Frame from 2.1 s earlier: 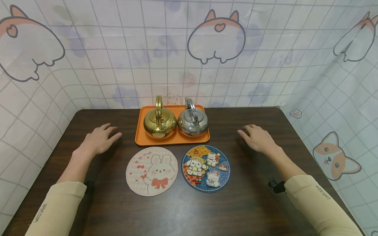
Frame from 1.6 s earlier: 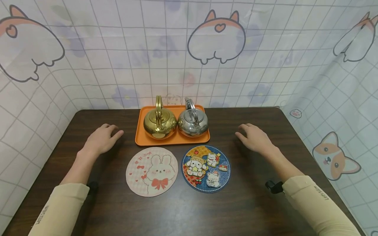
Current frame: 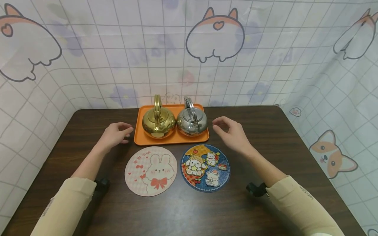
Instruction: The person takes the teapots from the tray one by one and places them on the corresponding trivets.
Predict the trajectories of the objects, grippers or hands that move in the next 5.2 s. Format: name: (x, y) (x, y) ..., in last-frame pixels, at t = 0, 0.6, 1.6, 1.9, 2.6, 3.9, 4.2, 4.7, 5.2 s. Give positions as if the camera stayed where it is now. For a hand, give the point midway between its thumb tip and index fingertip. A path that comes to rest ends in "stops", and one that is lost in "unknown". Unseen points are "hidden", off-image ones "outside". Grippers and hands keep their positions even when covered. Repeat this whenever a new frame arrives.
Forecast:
right hand: (212, 125) (191, 124) (161, 112) (159, 112) (158, 114) (158, 113) (158, 113) (157, 113) (156, 117)

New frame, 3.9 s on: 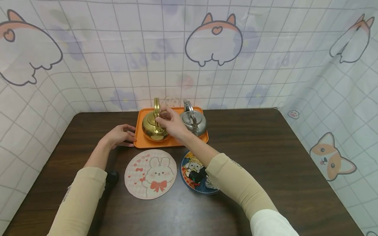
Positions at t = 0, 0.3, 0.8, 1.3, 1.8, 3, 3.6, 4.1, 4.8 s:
gold teapot: (157, 125) (157, 126) (156, 125) (155, 129) (152, 134) (150, 151) (148, 159) (147, 165) (149, 166)
right hand: (157, 116) (157, 117) (157, 117) (155, 121) (154, 127) (151, 142) (149, 152) (148, 159) (153, 165)

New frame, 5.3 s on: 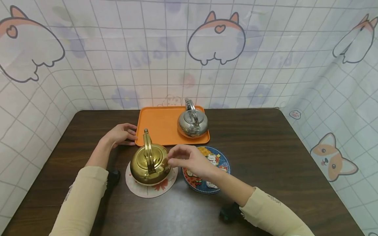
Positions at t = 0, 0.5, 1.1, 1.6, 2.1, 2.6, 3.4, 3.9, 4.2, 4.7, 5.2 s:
right hand: (169, 158) (185, 139) (195, 125) (200, 117) (198, 114) (194, 112) (196, 113) (199, 111) (200, 111) (204, 113) (204, 117)

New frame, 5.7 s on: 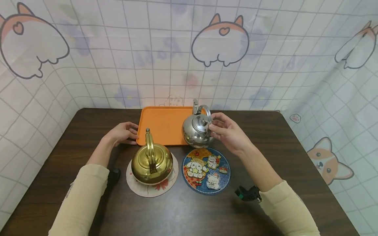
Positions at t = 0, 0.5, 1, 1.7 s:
silver teapot: (198, 130) (202, 135) (206, 144) (208, 156)
right hand: (208, 122) (212, 128) (215, 137) (216, 148)

